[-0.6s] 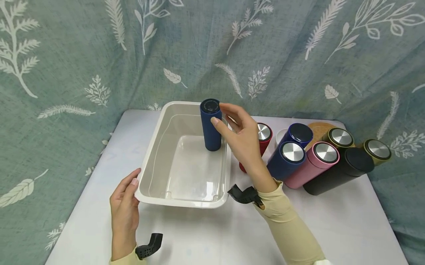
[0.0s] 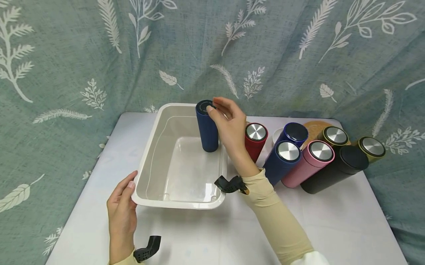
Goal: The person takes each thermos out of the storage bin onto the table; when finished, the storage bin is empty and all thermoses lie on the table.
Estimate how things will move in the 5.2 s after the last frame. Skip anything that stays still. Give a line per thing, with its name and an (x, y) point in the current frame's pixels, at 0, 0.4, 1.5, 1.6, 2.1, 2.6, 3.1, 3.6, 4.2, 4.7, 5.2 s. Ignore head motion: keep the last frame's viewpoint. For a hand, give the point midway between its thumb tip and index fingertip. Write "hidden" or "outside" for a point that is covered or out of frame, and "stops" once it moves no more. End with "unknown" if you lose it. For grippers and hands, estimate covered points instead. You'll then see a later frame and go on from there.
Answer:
navy blue thermos with black end: (208, 127) (208, 127) (207, 126) (208, 126) (207, 127) (207, 128) (206, 128) (206, 129) (204, 128) (202, 123) (202, 119)
right hand: (204, 103) (201, 103) (197, 106) (197, 106) (196, 109) (195, 111) (194, 112) (193, 112) (191, 109) (188, 104) (189, 98)

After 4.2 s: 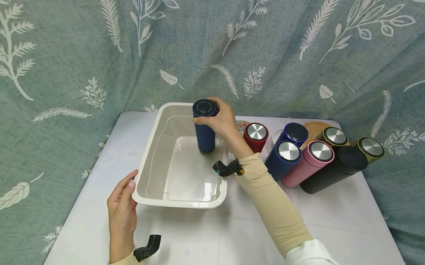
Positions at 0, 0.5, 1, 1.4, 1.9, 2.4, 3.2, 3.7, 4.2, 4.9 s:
navy blue thermos with black end: (205, 127) (203, 122) (204, 118) (212, 116) (230, 118) (249, 125) (265, 145) (254, 155) (247, 161) (242, 166)
right hand: (193, 109) (189, 104) (191, 97) (198, 95) (220, 98) (246, 104) (265, 128) (247, 139) (240, 147) (232, 153)

